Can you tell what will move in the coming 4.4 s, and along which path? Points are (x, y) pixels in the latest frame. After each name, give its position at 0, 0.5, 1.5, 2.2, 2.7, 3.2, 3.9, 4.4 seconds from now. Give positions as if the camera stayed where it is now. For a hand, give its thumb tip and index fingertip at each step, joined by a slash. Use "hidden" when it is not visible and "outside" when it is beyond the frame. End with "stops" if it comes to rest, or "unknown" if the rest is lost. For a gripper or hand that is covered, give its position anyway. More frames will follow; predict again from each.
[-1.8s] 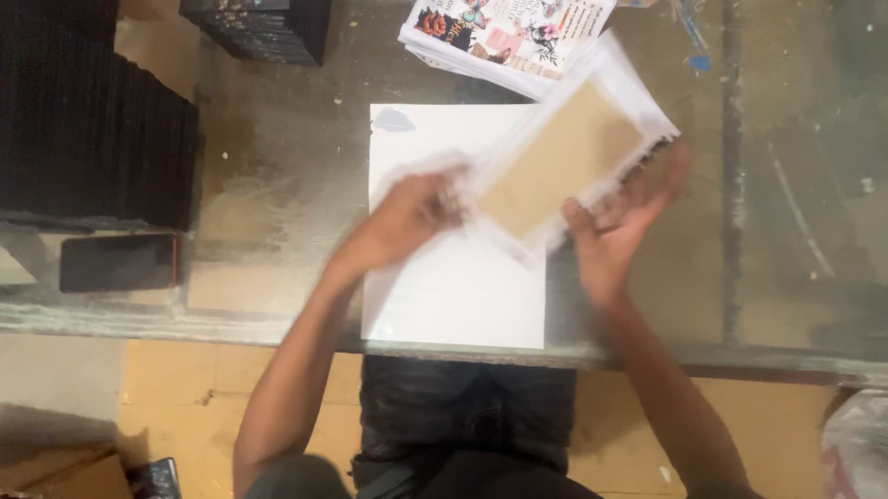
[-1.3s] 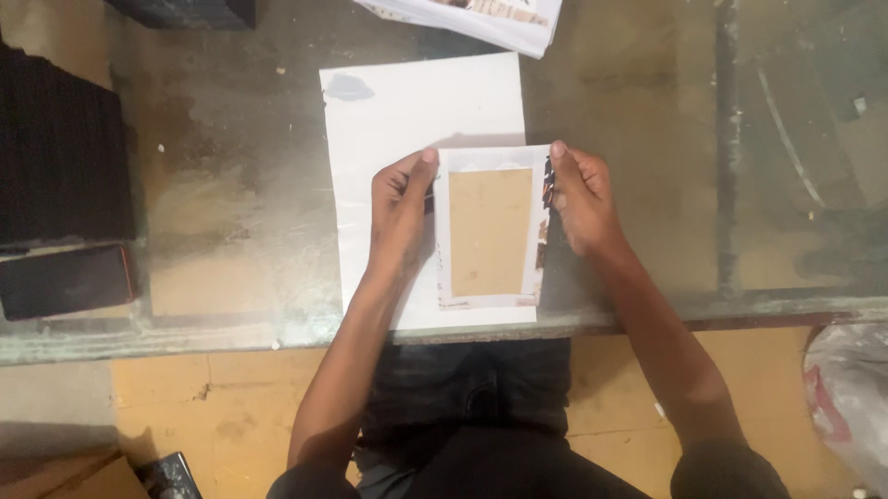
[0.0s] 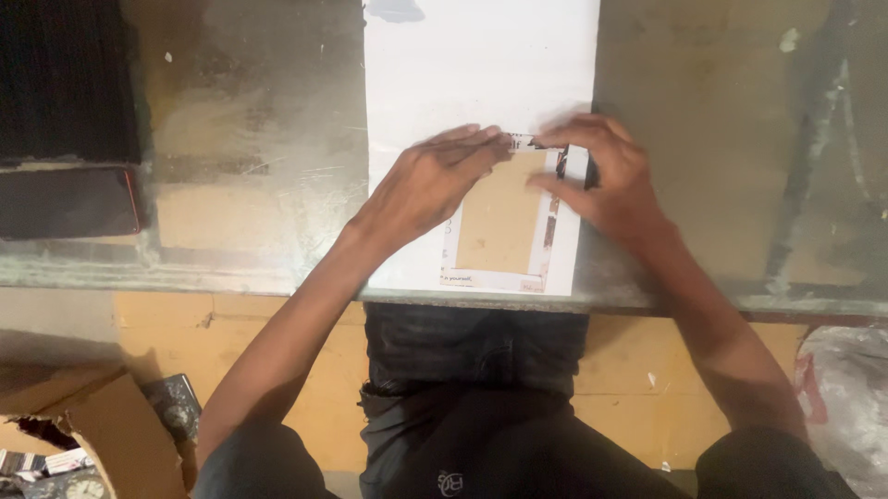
cardboard panel with printed paper cover: (502, 213) (494, 215) (491, 229) (499, 153) outside stops
right hand: (535, 180)/(549, 147) (518, 198)/(519, 173) (508, 201)/(625, 114) (530, 246)/(615, 170) (673, 225)/outside (708, 238)/outside outside (608, 28)/outside

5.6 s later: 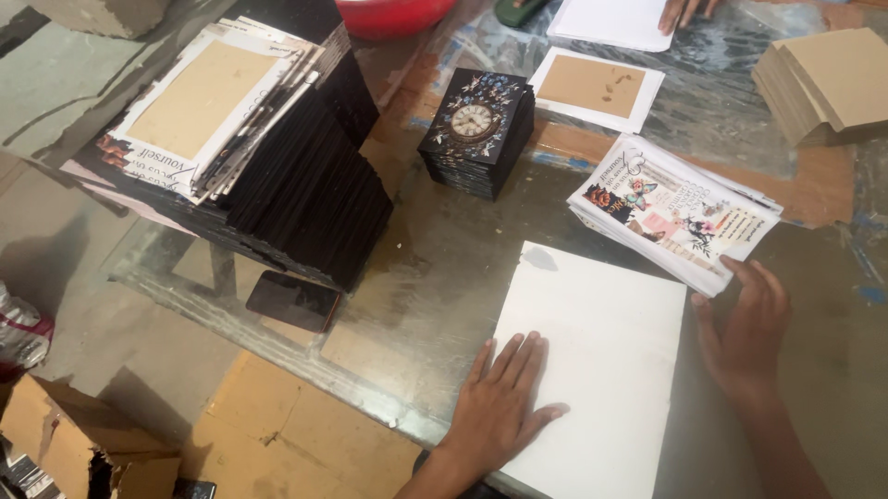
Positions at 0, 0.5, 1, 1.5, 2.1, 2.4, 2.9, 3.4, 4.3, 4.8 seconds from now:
left hand: (563, 407)/(534, 340) (562, 403)/(534, 336) (564, 396)/(533, 329) (571, 391)/(546, 322) (578, 386)/(546, 321) (580, 383)/(550, 315) (576, 391)/(545, 323) (580, 384)/(550, 319) (583, 377)/(551, 312) (594, 376)/(560, 310)
right hand: (697, 298)/(729, 264) (699, 293)/(731, 258) (700, 296)/(734, 260) (701, 294)/(733, 264) (702, 289)/(737, 261) (696, 295)/(728, 266) (686, 289)/(720, 257) (681, 291)/(714, 259) (675, 293)/(705, 261) (672, 300)/(703, 269)

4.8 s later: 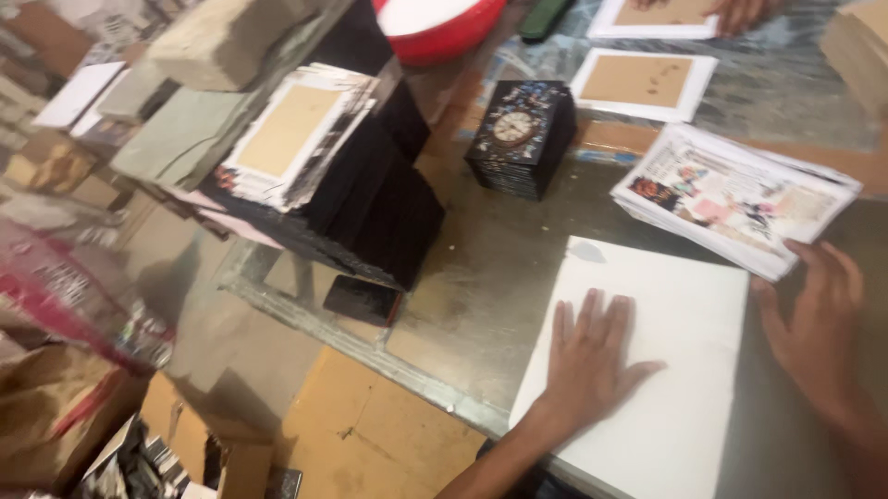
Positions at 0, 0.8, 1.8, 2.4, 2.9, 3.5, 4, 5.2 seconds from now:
left hand: (663, 365)/(623, 297) (661, 329)/(629, 268) (657, 346)/(627, 279) (648, 321)/(609, 253) (642, 268)/(602, 211) (627, 239)/(580, 190) (633, 243)/(592, 189) (629, 250)/(603, 188)
right hand: (753, 281)/(790, 246) (761, 249)/(805, 220) (765, 255)/(818, 225) (769, 243)/(822, 219) (761, 257)/(813, 229) (769, 253)/(815, 228) (769, 257)/(810, 229) (768, 245)/(813, 221)

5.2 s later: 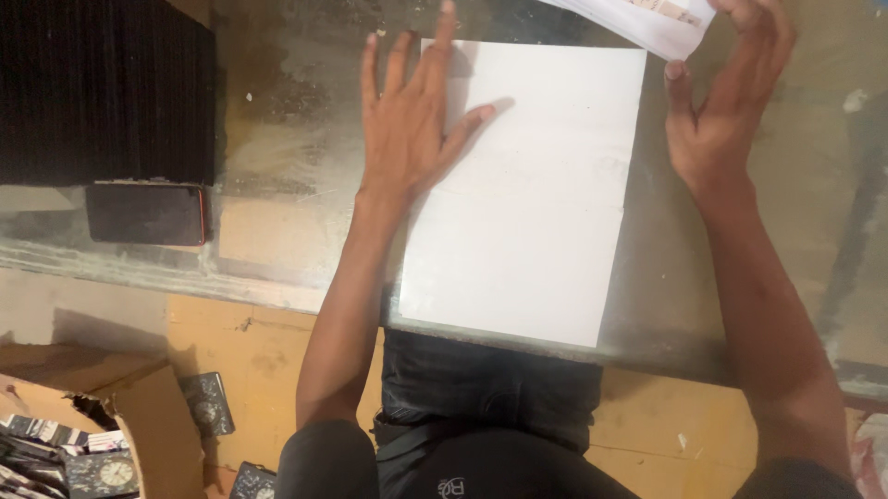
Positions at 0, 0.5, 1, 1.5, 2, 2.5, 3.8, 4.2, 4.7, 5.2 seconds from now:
large white paper sheet: (519, 191) (521, 196) (519, 207) (516, 205) (511, 208) (508, 221) (512, 209) (513, 206) (495, 237) (485, 234)
left hand: (495, 107)/(440, 10) (444, 61)/(438, 28) (435, 128)/(442, 112) (440, 137)/(442, 119) (439, 130)/(437, 120) (429, 135)/(428, 122) (473, 154)/(471, 104) (463, 144)/(465, 101) (448, 162)/(449, 120) (439, 168)/(440, 124)
right hand: (664, 60)/(720, 4) (660, 65)/(713, 12) (660, 58)/(713, 3) (654, 61)/(704, 11) (651, 59)/(700, 6) (651, 62)/(693, 15) (552, 137)/(554, 121) (505, 166)/(507, 123) (503, 176)/(504, 130) (530, 144)/(551, 107)

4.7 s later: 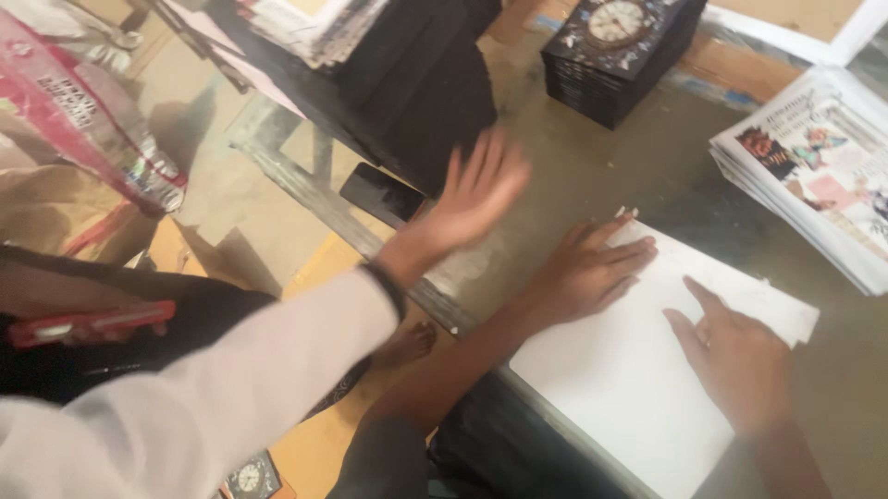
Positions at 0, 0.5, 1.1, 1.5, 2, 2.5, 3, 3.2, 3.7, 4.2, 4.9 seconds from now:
left hand: (632, 285)/(651, 256) (621, 286)/(641, 256) (627, 281)/(648, 252) (666, 263)/(684, 241) (674, 256)/(681, 254) (643, 293)/(657, 292) (629, 335)/(639, 326) (636, 326)/(653, 300) (649, 314)/(660, 280) (669, 303)/(658, 277) (670, 302)/(660, 277)
right hand: (672, 321)/(690, 286) (708, 309)/(742, 289) (731, 302)/(747, 285) (736, 298)/(749, 280) (747, 291)/(758, 288) (715, 340)/(728, 339) (714, 372)/(725, 366) (733, 373)/(771, 345) (747, 356)/(789, 346) (756, 303)/(765, 296) (751, 318)/(749, 296)

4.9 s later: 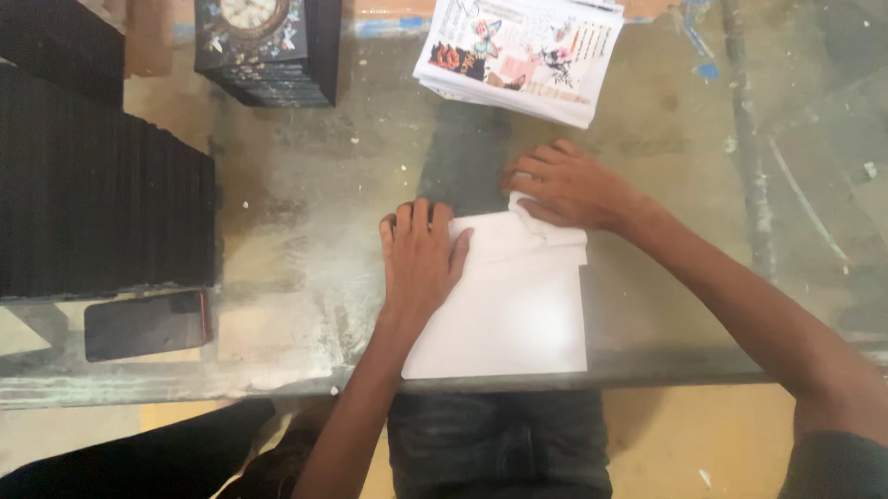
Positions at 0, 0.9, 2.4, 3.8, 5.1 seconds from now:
left hand: (468, 234)/(447, 219) (472, 234)/(453, 215) (488, 265)/(462, 228) (482, 378)/(488, 335) (479, 374)/(488, 346)
right hand: (527, 205)/(515, 188) (544, 227)/(546, 213) (516, 289)/(526, 244) (519, 376)/(533, 335) (536, 381)/(523, 343)

